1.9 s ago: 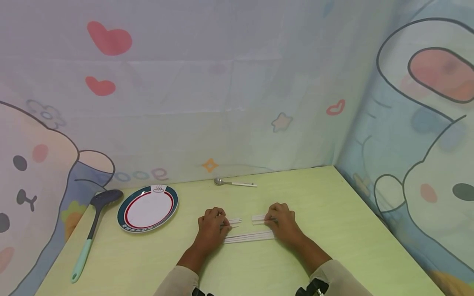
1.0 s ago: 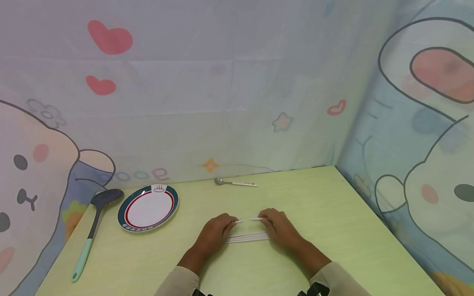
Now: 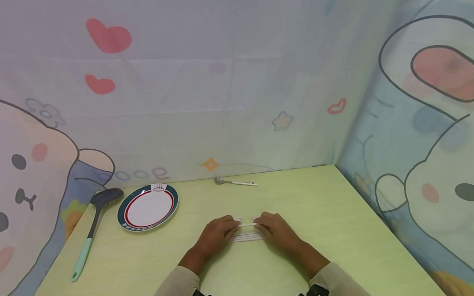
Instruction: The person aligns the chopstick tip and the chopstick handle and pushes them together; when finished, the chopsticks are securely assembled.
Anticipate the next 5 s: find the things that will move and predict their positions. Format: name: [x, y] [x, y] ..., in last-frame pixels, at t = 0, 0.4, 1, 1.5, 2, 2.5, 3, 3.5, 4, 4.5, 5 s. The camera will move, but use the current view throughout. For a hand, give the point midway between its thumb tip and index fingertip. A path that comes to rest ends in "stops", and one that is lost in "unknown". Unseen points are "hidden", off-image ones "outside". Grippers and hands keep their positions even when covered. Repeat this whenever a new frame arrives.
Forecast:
right hand: [252, 220] [251, 222] [255, 219] [258, 220] [259, 222] [259, 223] [259, 224] [259, 221] [261, 214] stops

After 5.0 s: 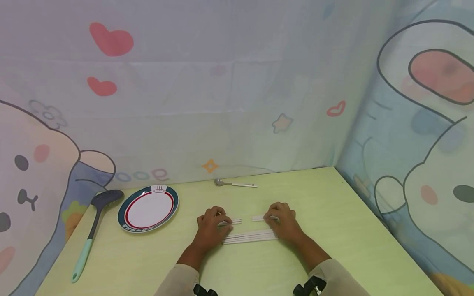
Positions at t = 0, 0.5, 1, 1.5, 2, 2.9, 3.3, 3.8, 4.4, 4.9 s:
right hand: [262, 216] [262, 217] [264, 211] [260, 210] [254, 216] [251, 219] [252, 220] [252, 220] [256, 215] [262, 217]

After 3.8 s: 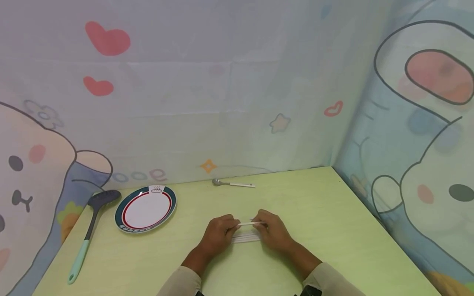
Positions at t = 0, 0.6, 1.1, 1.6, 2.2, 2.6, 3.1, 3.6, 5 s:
white chopstick tip: [240, 224] [237, 221] [236, 226] [235, 228] stops
left hand: [238, 221] [235, 218] [233, 222] [234, 224] [233, 225] [234, 225] [230, 218] stops
right hand: [250, 220] [254, 215] [260, 217] [260, 220] [261, 222] [261, 221] [260, 214] stops

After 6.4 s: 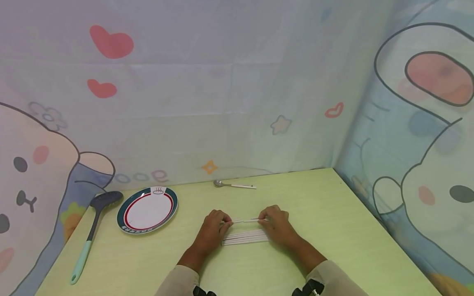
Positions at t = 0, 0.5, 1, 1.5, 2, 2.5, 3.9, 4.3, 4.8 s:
white chopstick tip: [236, 222] [235, 222] [238, 222] [240, 223] [239, 222] [238, 221] [236, 232] stops
left hand: [230, 218] [230, 218] [233, 219] [237, 219] [237, 218] [233, 218] [231, 227] [233, 227] [229, 217]

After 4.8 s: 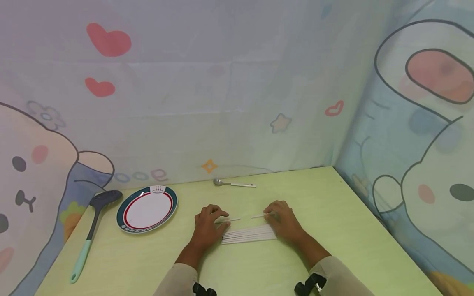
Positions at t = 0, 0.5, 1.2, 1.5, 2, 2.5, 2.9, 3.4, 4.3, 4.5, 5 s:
right hand: [261, 211] [259, 211] [260, 209] [259, 208] [252, 212] [250, 213] [249, 214] [249, 214] [259, 212] [260, 212] [260, 216]

